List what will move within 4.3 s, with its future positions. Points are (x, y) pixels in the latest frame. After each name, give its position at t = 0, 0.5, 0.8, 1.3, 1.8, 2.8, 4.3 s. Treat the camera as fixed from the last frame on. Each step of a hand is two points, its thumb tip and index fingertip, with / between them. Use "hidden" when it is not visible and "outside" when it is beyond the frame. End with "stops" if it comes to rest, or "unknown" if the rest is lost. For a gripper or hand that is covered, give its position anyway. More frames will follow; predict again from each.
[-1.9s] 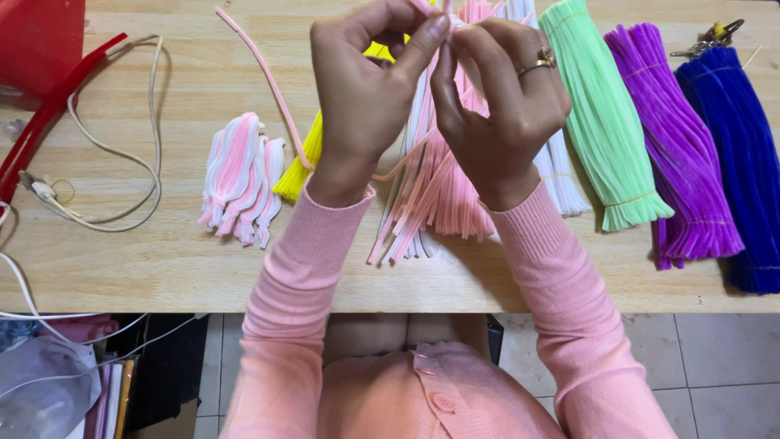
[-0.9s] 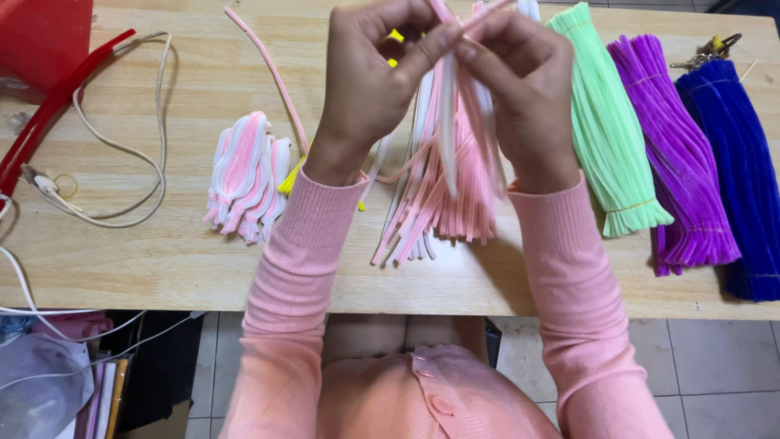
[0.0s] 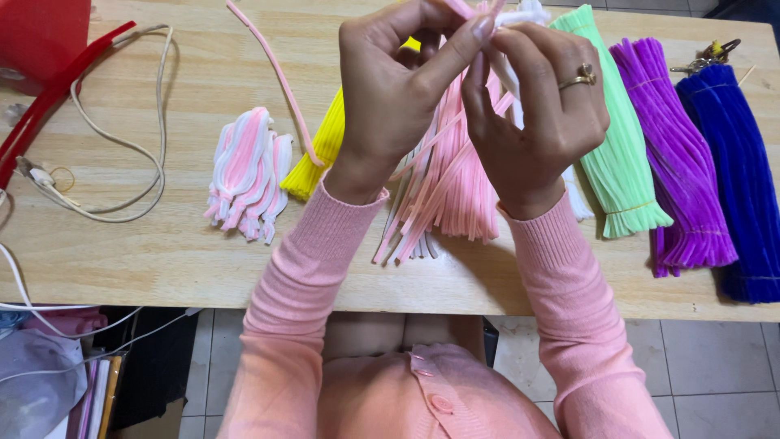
bunch of pink and white pipe cleaners: (489, 37) (495, 48) (498, 84) (498, 127) (474, 82) (492, 80) (491, 126)
left hand: (484, 20)/(478, 36) (491, 36)/(482, 47) (510, 53)/(500, 66) (511, 114)/(489, 115) (481, 58)/(479, 39) (484, 60)/(497, 51) (512, 93)/(501, 98)
right hand: (492, 28)/(499, 40) (497, 47)/(503, 49) (492, 71)/(491, 59) (499, 116)/(482, 133) (472, 62)/(473, 59) (495, 59)/(491, 50) (512, 110)/(514, 76)

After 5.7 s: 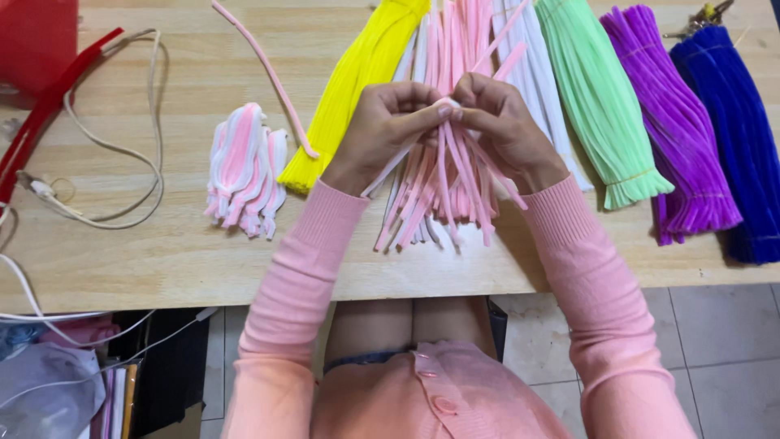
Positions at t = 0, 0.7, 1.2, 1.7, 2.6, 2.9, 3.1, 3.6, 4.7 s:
bunch of pink and white pipe cleaners: (448, 134) (460, 159) (452, 164) (456, 163) (457, 138) (450, 137) (445, 133) (434, 127) (438, 134)
left hand: (453, 108)/(450, 107) (467, 147)/(461, 139) (454, 149)/(450, 143) (463, 146)/(458, 144) (459, 125)/(450, 115) (450, 121)/(442, 114) (445, 112)/(437, 105) (439, 99)/(432, 92) (439, 128)/(437, 127)
right hand: (447, 115)/(471, 106) (459, 154)/(497, 136) (457, 158)/(474, 134) (454, 164)/(475, 133) (458, 125)/(455, 116) (455, 120)/(454, 116) (442, 119)/(443, 108) (437, 112)/(442, 97) (444, 120)/(434, 98)

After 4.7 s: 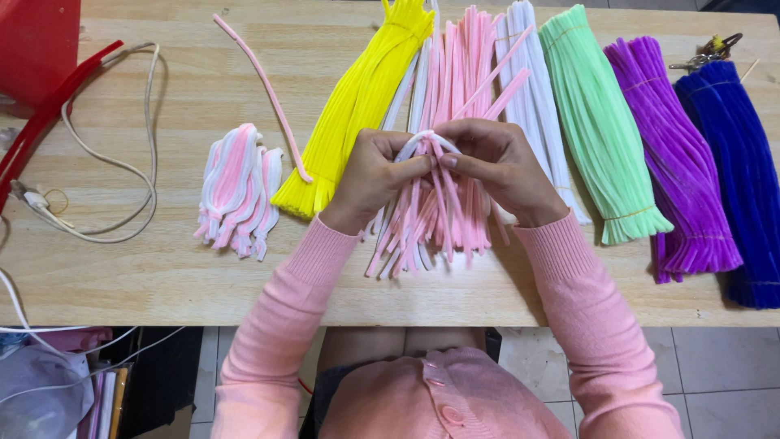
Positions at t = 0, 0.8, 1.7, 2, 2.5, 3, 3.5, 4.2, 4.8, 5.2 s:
bunch of pink and white pipe cleaners: (431, 168) (433, 162) (447, 159) (455, 151) (464, 143) (471, 150) (468, 148) (500, 168) (484, 171) (482, 183)
left hand: (433, 161)/(432, 159) (454, 172)/(444, 151) (463, 156)/(465, 175) (472, 164)/(468, 191) (449, 141)/(450, 178) (459, 158)/(456, 196) (455, 153)/(457, 193) (487, 154)/(487, 133) (467, 162)/(473, 147) (464, 174)/(475, 163)
right hand: (437, 158)/(428, 134) (446, 153)/(445, 148) (466, 120)/(466, 124) (473, 113)/(468, 112) (504, 98)/(447, 99) (500, 113)/(468, 128) (473, 116)/(455, 104) (502, 130)/(494, 125) (480, 146)/(474, 144) (473, 168)/(469, 162)

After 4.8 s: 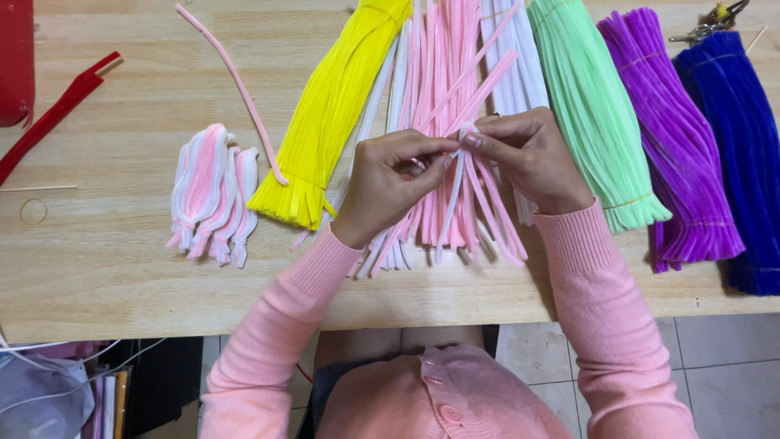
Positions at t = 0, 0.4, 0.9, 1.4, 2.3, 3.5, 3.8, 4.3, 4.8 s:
bunch of pink and white pipe cleaners: (468, 168) (467, 180) (470, 185) (473, 193) (467, 171) (468, 182) (469, 178) (467, 170) (476, 167)
left hand: (450, 160)/(456, 143) (448, 172)/(459, 159) (455, 165)/(451, 151) (452, 161)/(444, 160) (451, 158)/(453, 131) (443, 149)/(444, 146) (438, 146)/(434, 146) (443, 159)/(448, 136) (456, 174)/(460, 126)
right hand: (463, 141)/(457, 139) (458, 165)/(452, 158) (460, 172)/(452, 167) (456, 187)/(446, 180) (451, 140)/(450, 145) (444, 167)/(442, 166) (444, 158)/(449, 168) (446, 142)/(450, 155) (453, 138)/(453, 140)

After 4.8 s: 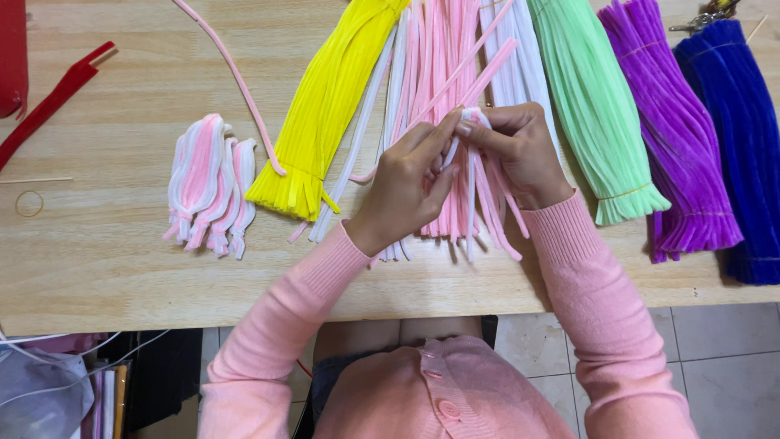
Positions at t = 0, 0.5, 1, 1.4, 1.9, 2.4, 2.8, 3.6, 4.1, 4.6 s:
bunch of pink and white pipe cleaners: (475, 156) (472, 174) (465, 161) (458, 157) (434, 147) (426, 151) (426, 152) (429, 156) (417, 143) (424, 148)
left hand: (455, 164)/(460, 114) (443, 143)/(447, 140) (432, 143)/(427, 96) (450, 141)/(416, 84) (450, 127)/(428, 93) (436, 128)/(427, 128) (430, 134)/(425, 132) (442, 140)/(441, 131) (431, 123)/(425, 115) (429, 135)/(424, 138)
right hand: (453, 128)/(452, 129) (444, 165)/(446, 166) (446, 136)/(443, 134) (455, 125)/(441, 141) (441, 133)/(435, 126) (446, 148)/(450, 136) (455, 118)/(458, 117) (445, 123)/(438, 123) (436, 141)/(424, 109) (456, 115)/(455, 111)

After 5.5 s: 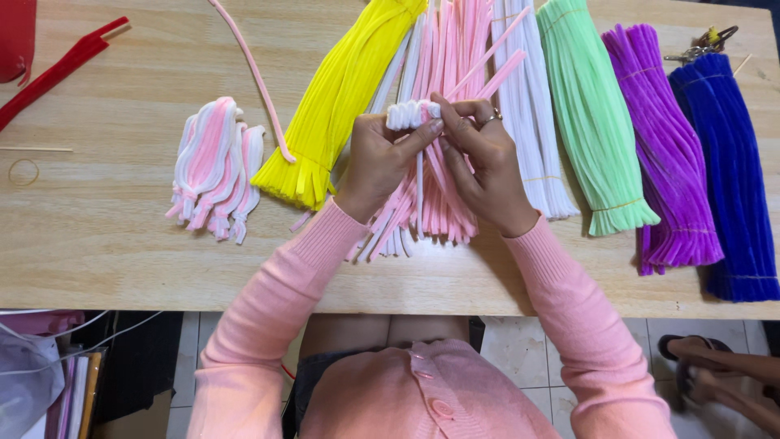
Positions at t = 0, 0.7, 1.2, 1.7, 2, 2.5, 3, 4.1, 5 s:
bunch of pink and white pipe cleaners: (424, 140) (429, 148) (438, 151) (425, 147) (430, 151) (457, 135) (502, 130) (450, 141) (385, 106)
left hand: (439, 123)/(435, 112) (436, 130)/(433, 124) (456, 135)/(456, 129) (442, 128)/(441, 125) (443, 139)/(443, 138) (423, 102)/(425, 100) (471, 174)/(467, 140) (477, 132)/(462, 150) (373, 63)/(402, 75)
right hand: (446, 134)/(435, 92) (466, 118)/(466, 111) (463, 123)/(461, 114) (451, 136)/(438, 113) (453, 144)/(435, 128) (472, 113)/(473, 117) (508, 84)/(494, 95) (473, 121)/(479, 106) (426, 167)/(428, 178)

